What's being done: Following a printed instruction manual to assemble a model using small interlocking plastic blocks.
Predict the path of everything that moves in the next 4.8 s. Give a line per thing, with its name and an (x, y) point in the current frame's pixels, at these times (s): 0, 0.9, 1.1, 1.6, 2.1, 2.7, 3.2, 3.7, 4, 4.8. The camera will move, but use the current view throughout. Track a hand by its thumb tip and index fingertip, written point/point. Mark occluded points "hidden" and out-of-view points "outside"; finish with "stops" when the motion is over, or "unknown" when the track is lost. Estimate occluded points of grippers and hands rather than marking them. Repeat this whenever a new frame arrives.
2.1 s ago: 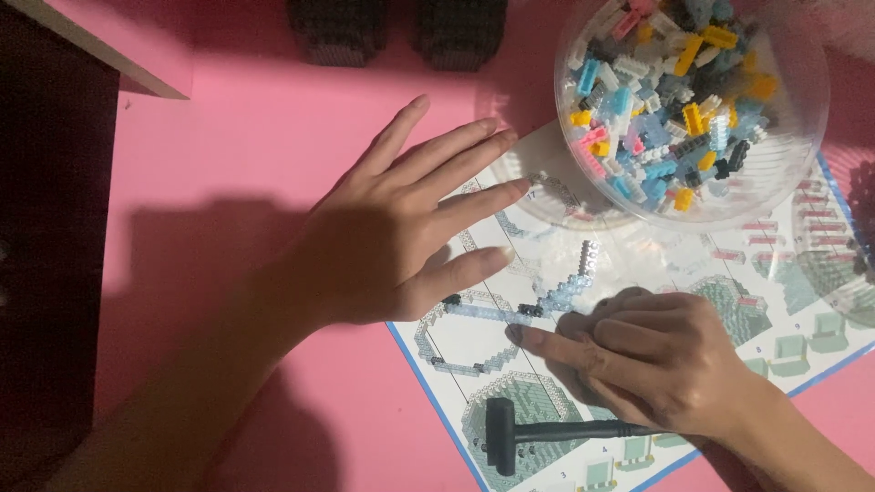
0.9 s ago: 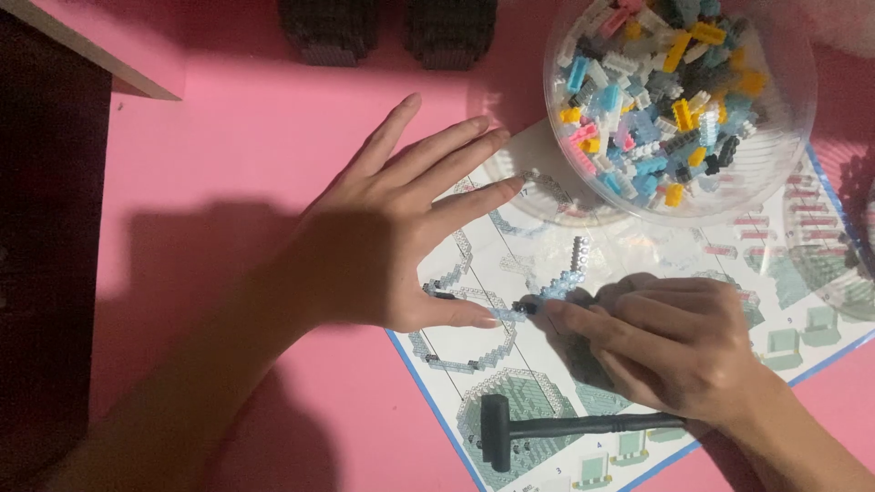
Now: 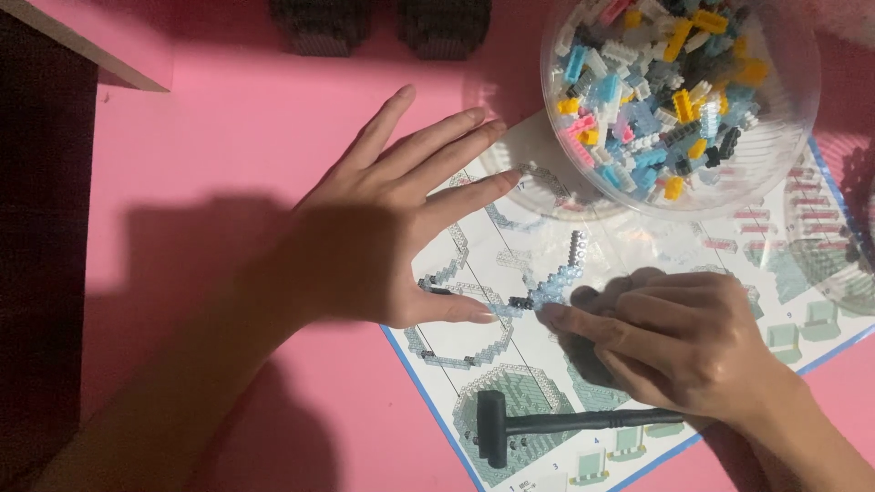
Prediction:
light blue, black and white block assembly: (521, 303) (518, 303) (518, 304) (519, 305) (517, 304) (518, 304) (518, 303) (524, 297) (539, 296) (550, 324)
left hand: (480, 322)/(508, 179) (478, 325)/(508, 179) (479, 323)/(506, 179) (478, 325)/(508, 180) (477, 325)/(506, 180) (478, 325)/(506, 178) (478, 325)/(507, 178) (489, 312)/(505, 182) (484, 294)/(508, 174) (486, 291)/(508, 171)
right hand: (589, 338)/(551, 307) (607, 336)/(574, 307) (610, 332)/(575, 299) (604, 331)/(567, 290) (603, 338)/(568, 291) (605, 333)/(570, 292) (620, 324)/(586, 282) (578, 300)/(580, 238) (589, 290)/(583, 244) (576, 335)/(562, 312)

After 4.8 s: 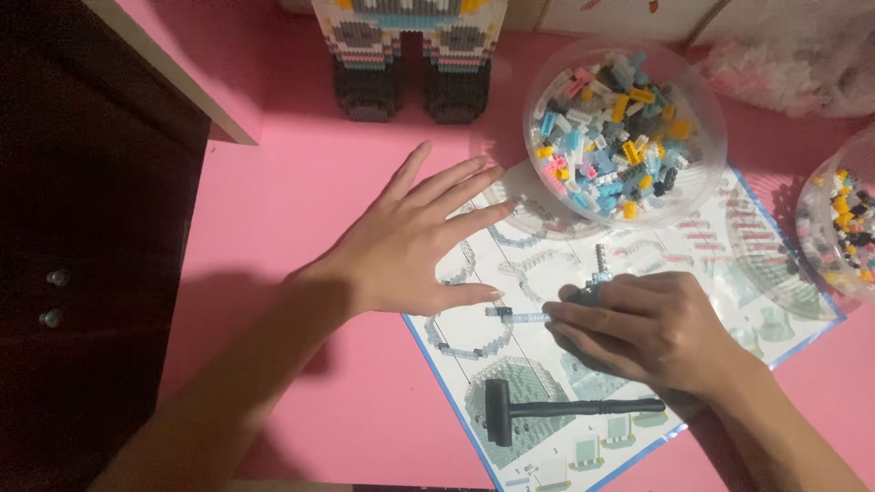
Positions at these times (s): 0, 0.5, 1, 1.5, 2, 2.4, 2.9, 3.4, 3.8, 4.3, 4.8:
light blue, black and white block assembly: (547, 317) (564, 310) (564, 310) (564, 310) (564, 310) (564, 310) (535, 319) (543, 317) (522, 306) (525, 281) (529, 313)
small light blue block: hidden hidden hidden (517, 277) (501, 264) (509, 268) (501, 257) (497, 254) (506, 255) hidden hidden
left hand: (494, 296)/(507, 203) (496, 263)/(504, 192) (490, 249)/(499, 189) (521, 293)/(527, 257) (494, 275)/(503, 260) (503, 278)/(505, 267) (495, 268)/(502, 254) (496, 262)/(505, 247) (497, 265)/(509, 238) (534, 338)/(550, 237) (517, 298)/(528, 253)
right hand: (569, 328)/(555, 307) (627, 166)/(638, 152) (656, 168)/(662, 153) (551, 296)/(554, 281) (551, 293)/(553, 274) (535, 291)/(530, 271) (546, 343)/(569, 322) (531, 276)/(546, 275) (530, 284)/(539, 277) (538, 364)/(540, 320) (575, 315)/(577, 279)

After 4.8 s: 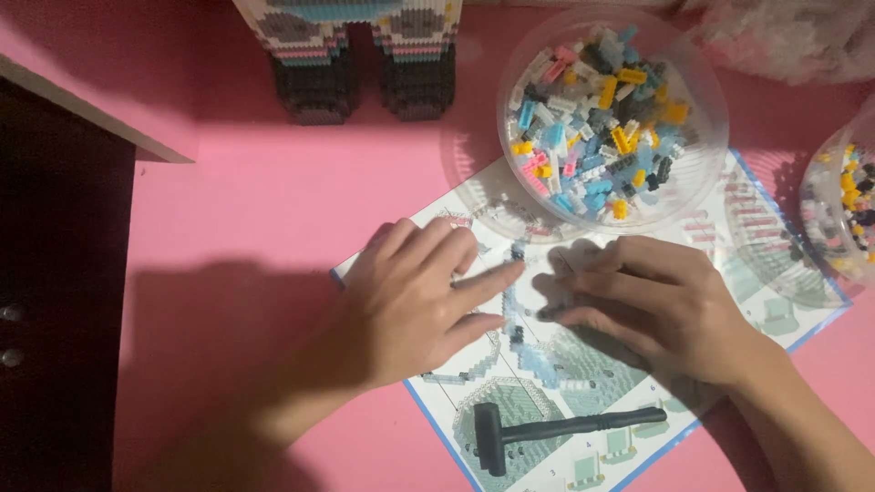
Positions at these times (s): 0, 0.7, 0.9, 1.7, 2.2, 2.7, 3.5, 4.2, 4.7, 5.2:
light blue, black and white block assembly: (517, 335) (532, 364) (531, 363) (531, 365) (530, 365) (530, 365) (524, 369) (506, 344) (516, 354) (507, 341)
small light blue block: hidden (552, 287) (550, 287) (524, 277) (522, 276) (519, 274) (514, 271) (473, 335) (471, 351) (479, 328)
left hand: (503, 313)/(514, 262) (513, 332)/(520, 289) (511, 333)/(519, 286) (505, 338)/(515, 300) (500, 335)/(517, 298) (495, 328)/(513, 296) (495, 334)/(511, 297) (458, 254)/(453, 229) (460, 291)/(457, 227) (457, 289)/(454, 222)
right hand: (570, 328)/(570, 288) (562, 321)/(552, 280) (565, 328)/(557, 273) (541, 301)/(527, 267) (538, 297)/(525, 267) (538, 296)/(517, 263) (523, 295)/(534, 270) (524, 366)/(511, 335) (530, 383)/(515, 332) (528, 402)/(513, 338)

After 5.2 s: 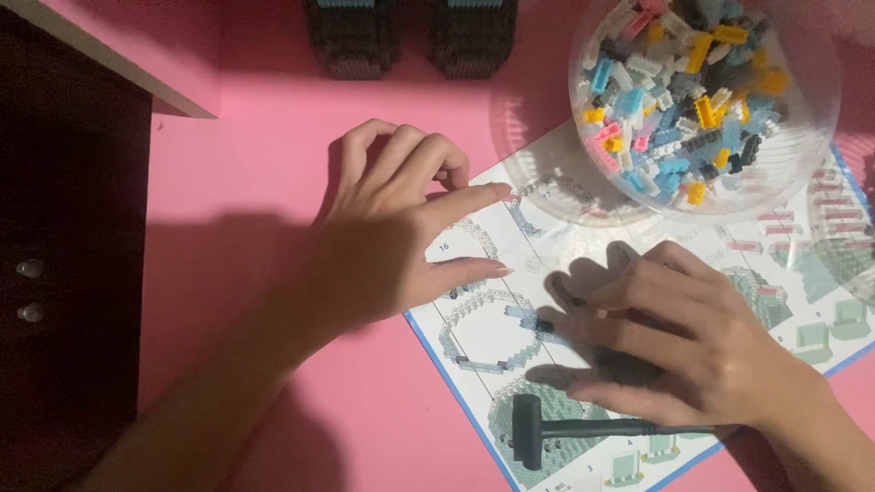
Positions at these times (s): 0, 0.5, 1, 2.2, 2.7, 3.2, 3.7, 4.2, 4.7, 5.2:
light blue, black and white block assembly: (550, 329) (537, 333) hidden (638, 379) stops
small light blue block: (520, 313) (517, 318) (512, 324) (536, 358) stops
left hand: (498, 270)/(500, 197) (498, 272)/(500, 197) (496, 268)/(498, 195) (494, 280)/(501, 198) (489, 286)/(496, 205) (493, 284)/(500, 203) (496, 288)/(501, 209) (493, 286)/(500, 205) (494, 291)/(500, 214) (494, 292)/(502, 214)
right hand: (567, 395)/(556, 327) (561, 389)/(543, 332) (545, 389)/(520, 334) unknown

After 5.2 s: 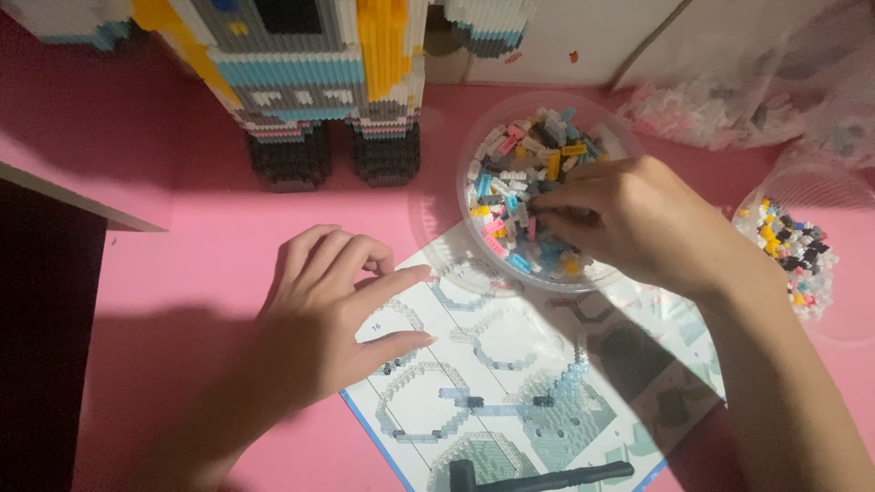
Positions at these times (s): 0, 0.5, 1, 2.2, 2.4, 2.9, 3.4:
right hand: (559, 228)/(543, 203) (611, 194)/(611, 184) (566, 203)/(578, 183) (577, 232)/(563, 204) (621, 179)/(606, 187) (545, 254)/(533, 239) (572, 243)/(565, 219)

